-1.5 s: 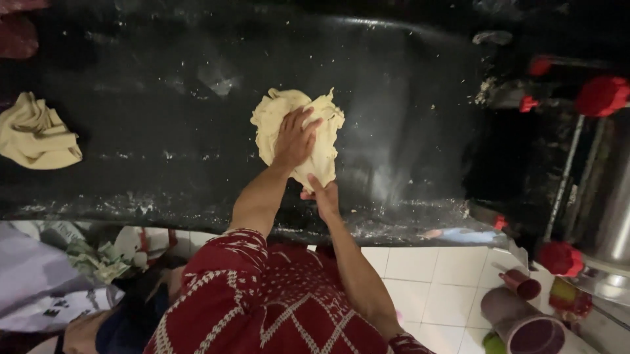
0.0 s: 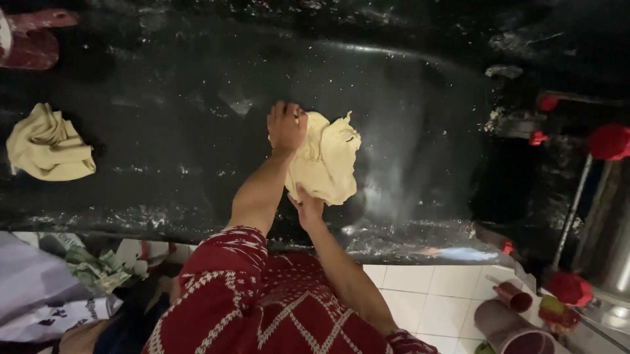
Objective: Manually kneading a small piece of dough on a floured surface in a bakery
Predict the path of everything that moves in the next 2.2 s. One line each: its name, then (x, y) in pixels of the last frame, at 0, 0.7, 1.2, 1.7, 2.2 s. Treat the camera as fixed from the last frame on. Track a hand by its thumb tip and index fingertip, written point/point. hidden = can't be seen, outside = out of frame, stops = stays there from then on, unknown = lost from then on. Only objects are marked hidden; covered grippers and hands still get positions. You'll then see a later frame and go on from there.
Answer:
left hand: (302, 111)/(296, 112) (306, 132)/(299, 126) (305, 128)/(292, 113) (298, 125)/(298, 115) (306, 120)/(296, 107)
right hand: (296, 180)/(313, 176) (315, 144)/(323, 154) (314, 141)/(324, 150) (316, 136)/(328, 146) (318, 136)/(328, 146)

